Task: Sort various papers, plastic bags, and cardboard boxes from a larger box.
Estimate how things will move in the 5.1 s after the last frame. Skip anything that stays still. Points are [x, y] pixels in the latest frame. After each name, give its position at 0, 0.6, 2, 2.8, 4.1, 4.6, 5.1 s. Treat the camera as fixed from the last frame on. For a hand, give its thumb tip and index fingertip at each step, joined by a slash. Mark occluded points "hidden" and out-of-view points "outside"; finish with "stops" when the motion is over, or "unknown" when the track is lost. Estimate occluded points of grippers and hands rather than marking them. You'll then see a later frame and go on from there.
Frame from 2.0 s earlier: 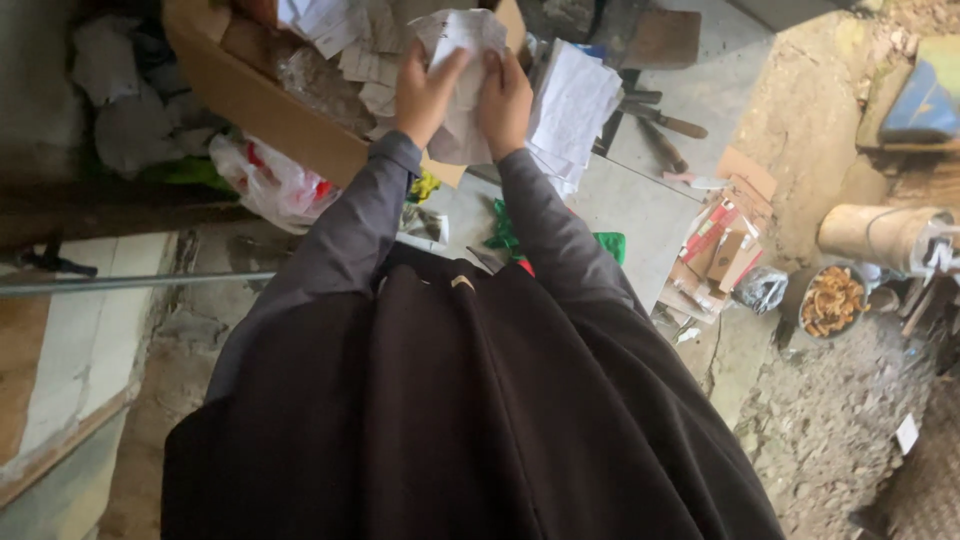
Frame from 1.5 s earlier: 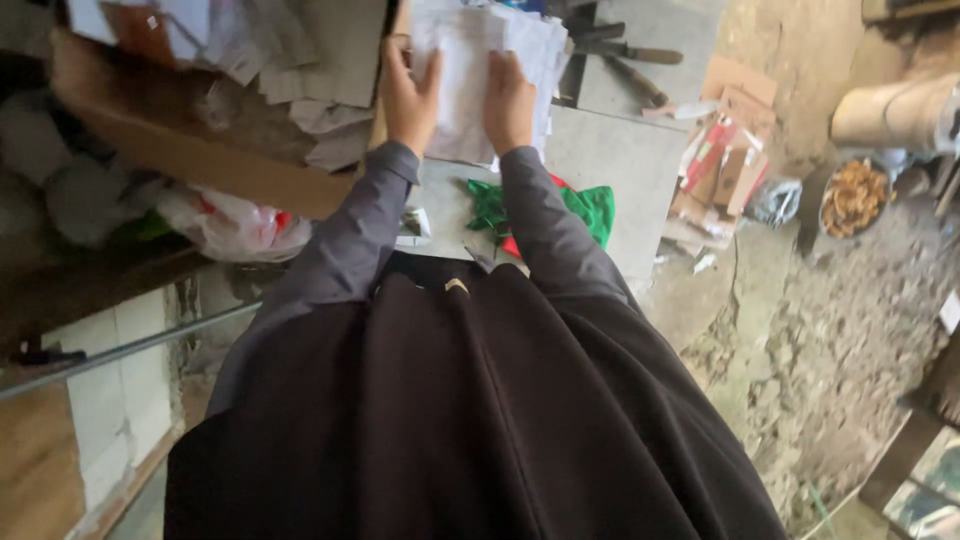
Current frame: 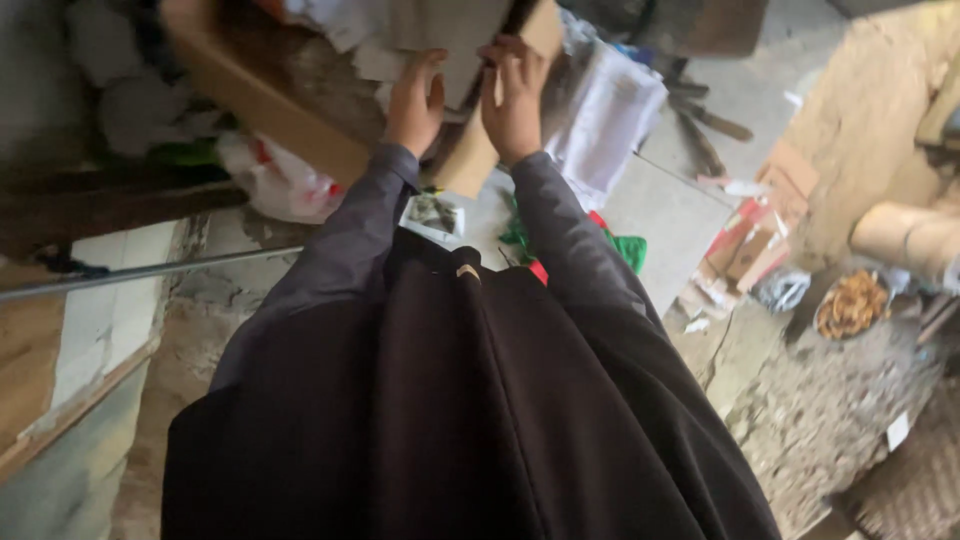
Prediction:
crumpled greenish-grey paper: hidden [377, 24] [463, 37] [441, 29] [516, 69] [613, 76] [599, 80]
left hand: [439, 80]/[442, 53] [402, 75]/[375, 43] [457, 76]/[421, 28] [431, 29]/[434, 29] [491, 6]/[472, 19] [590, 20]/[567, 27] [566, 144]/[595, 100]
right hand: [489, 71]/[486, 48] [426, 93]/[412, 73] [493, 55]/[487, 38] [489, 30]/[499, 43] [552, 86]/[545, 94] [590, 119]/[608, 118] [600, 119]/[600, 130]

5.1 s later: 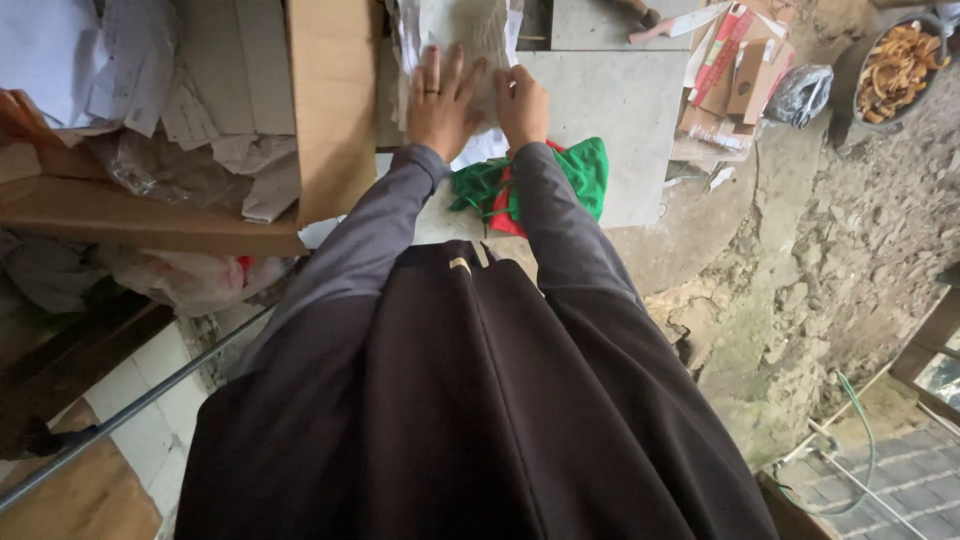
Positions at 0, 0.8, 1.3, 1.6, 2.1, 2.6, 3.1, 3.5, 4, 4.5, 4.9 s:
crumpled greenish-grey paper: [459, 52] [477, 65] [475, 33] [448, 77] [448, 77] [448, 77] [448, 77] [448, 77] [448, 77] hidden hidden
thin white paper sheet: hidden hidden hidden hidden [194, 117] [132, 85] [166, 85] [220, 113] [372, 92] [497, 90] [488, 88]
left hand: [477, 113]/[481, 56] [472, 126]/[457, 38] [383, 118]/[384, 95] [227, 132]/[212, 116] [237, 134]/[179, 85] [192, 61]/[144, 46] [189, 53]/[127, 29] [169, 50]/[167, 46] [317, 36]/[314, 33] [470, 77]/[458, 51] [459, 88]/[440, 26]
right hand: [499, 70]/[506, 79] [483, 108]/[490, 38] [463, 75]/[484, 24] [280, 120]/[269, 106] [243, 95]/[206, 67] [201, 65]/[170, 56] [206, 47]/outside [239, 20]/[238, 3] outside [539, 25]/[536, 25] [534, 21]/[528, 12]

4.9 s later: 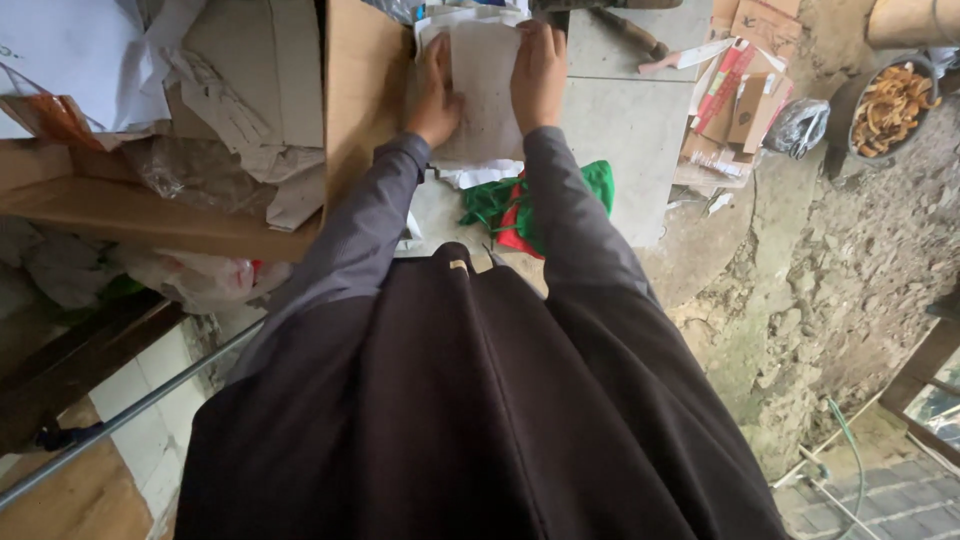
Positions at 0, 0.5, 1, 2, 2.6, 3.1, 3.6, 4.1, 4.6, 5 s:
thin white paper sheet: [483, 93] [476, 95] [475, 99] [492, 49] [465, 80] stops
white paper with printed text: hidden hidden hidden hidden [220, 104] [192, 157] [227, 128] [218, 114] [267, 95] [299, 88]
left hand: [457, 94]/[440, 34] [485, 109]/[479, 61] [479, 132]/[481, 84] [404, 120]/[403, 94] [216, 94]/[210, 94] [230, 135]/[222, 113] [216, 94]/[225, 78] [245, 86]/[225, 58] [250, 72]/[261, 66] [296, 74]/[269, 65]
right hand: [529, 32]/[524, 23] [506, 47]/[512, 37] [487, 112]/[478, 68] [487, 132]/[504, 50] [277, 147]/[262, 125] [241, 130]/[208, 104] [269, 87]/[272, 69] [291, 43]/[299, 31] [337, 35]/[348, 24] [365, 21]/[377, 20]

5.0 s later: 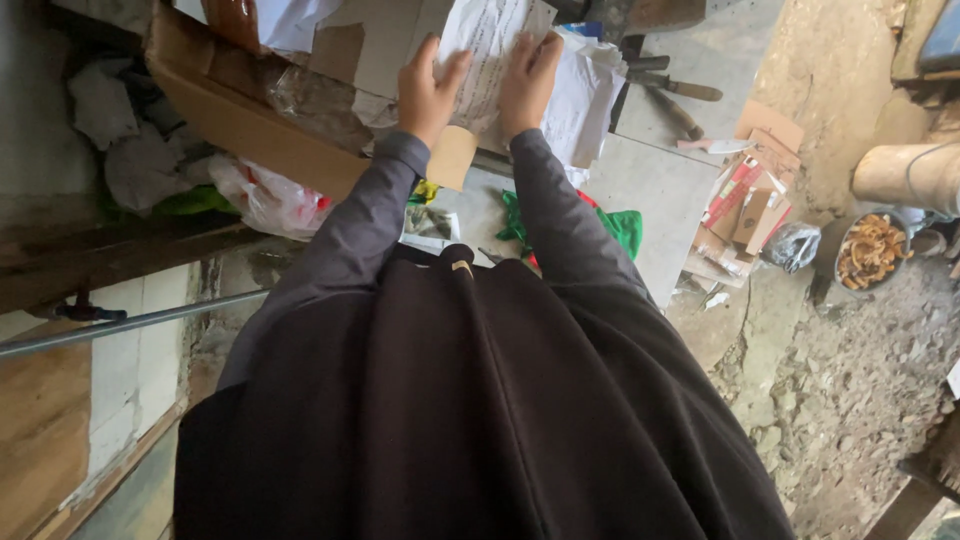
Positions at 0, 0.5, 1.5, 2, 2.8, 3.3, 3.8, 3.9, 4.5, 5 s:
white paper with printed text: [487, 52] [517, 70] [562, 95] [562, 100] [569, 106] stops
bundle of white papers: [293, 21] [293, 21] [293, 21] [293, 21] [293, 21] [275, 20] [302, 3] [313, 6] [339, 38] [381, 53]
left hand: [470, 52]/[446, 43] [489, 65]/[478, 52] [554, 147]/[571, 108] [556, 155]/[571, 101] [483, 92]/[491, 77] [274, 66]/[265, 50] [287, 24]/[245, 2] [291, 32]/[274, 20] [303, 59]/[285, 43] [361, 84]/[367, 69]
right hand: [528, 34]/[534, 37] [539, 69]/[548, 77] [575, 128]/[586, 118] [575, 144]/[581, 103] [525, 91]/[548, 83] [330, 67]/[331, 55] [312, 60]/[288, 10] [322, 53]/[308, 12] [337, 40]/outside [397, 51]/[412, 32]

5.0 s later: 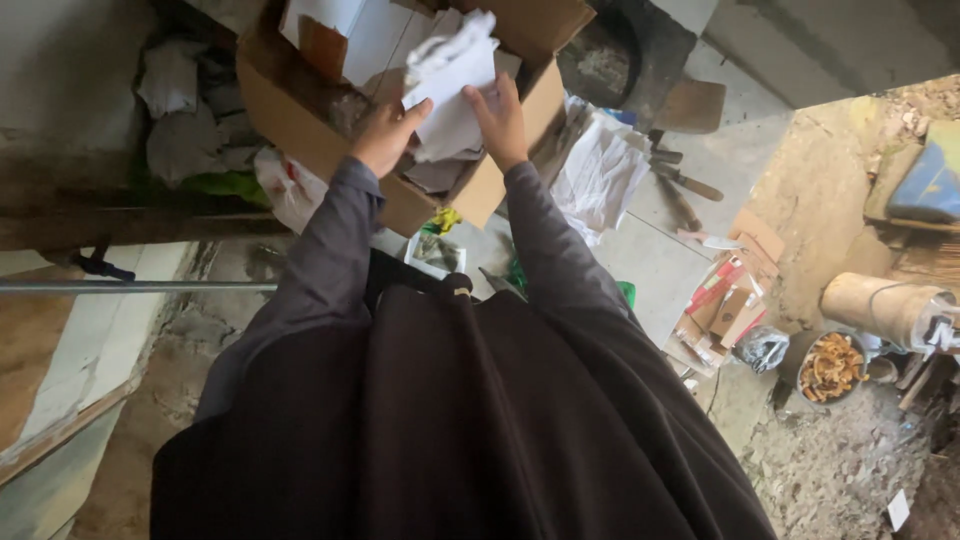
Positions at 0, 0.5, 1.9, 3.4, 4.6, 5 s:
bundle of white papers: [450, 87] [487, 97] [540, 156] [578, 157] [567, 166] [567, 163]
left hand: [430, 108]/[436, 97] [453, 126]/[457, 121] [509, 157]/[497, 132] [544, 162]/[536, 135] [540, 156]/[519, 116] [538, 145]/[537, 117]
right hand: [468, 88]/[483, 76] [536, 104]/[529, 109] [560, 172]/[564, 169] [566, 181]/[583, 155] [594, 177]/[586, 164] [601, 185]/[597, 172]

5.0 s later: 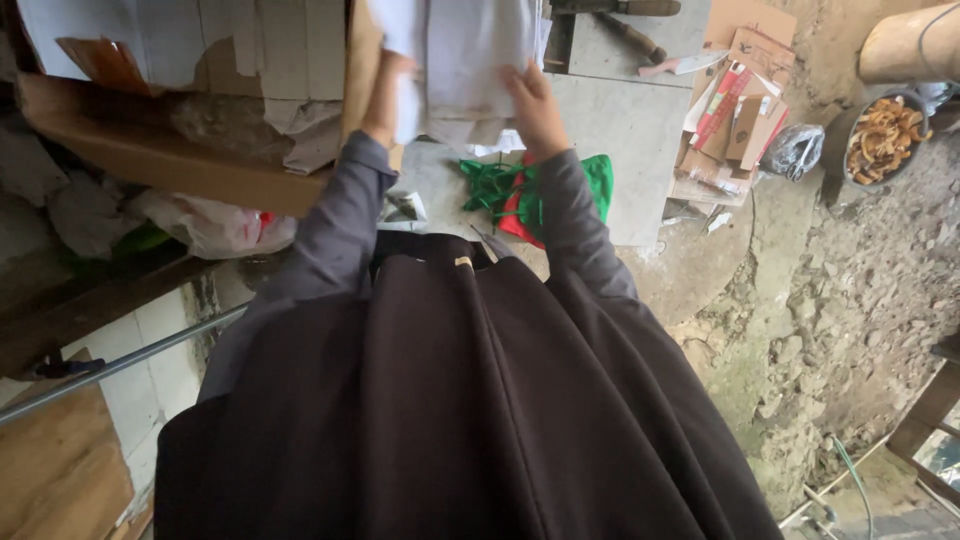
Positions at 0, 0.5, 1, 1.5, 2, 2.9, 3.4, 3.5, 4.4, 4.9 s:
bundle of white papers: [458, 63] [487, 38] [488, 68] [481, 75] [490, 62] [497, 74] stops
narrow folded white paper: [247, 37] [247, 37] [247, 37] [247, 37] [247, 37] [247, 37] [286, 47] [283, 59] [255, 107] [386, 175]
left hand: [410, 59]/[402, 20] [484, 71]/[468, 22] [488, 127]/[501, 79] [467, 121]/[483, 87] [426, 99]/[432, 79] [291, 110]/[271, 83] [323, 102]/[276, 63] [305, 86]/[263, 62] [296, 97]/[293, 95] [394, 140]/[392, 111]
right hand: [508, 71]/[500, 56] [495, 73]/[509, 48] [507, 93]/[528, 63] [487, 141]/[485, 95] [495, 115]/[502, 78] [307, 132]/[291, 119] [321, 116]/[303, 104] [321, 113]/[305, 98] [313, 139]/[316, 130] [409, 128]/[401, 128]

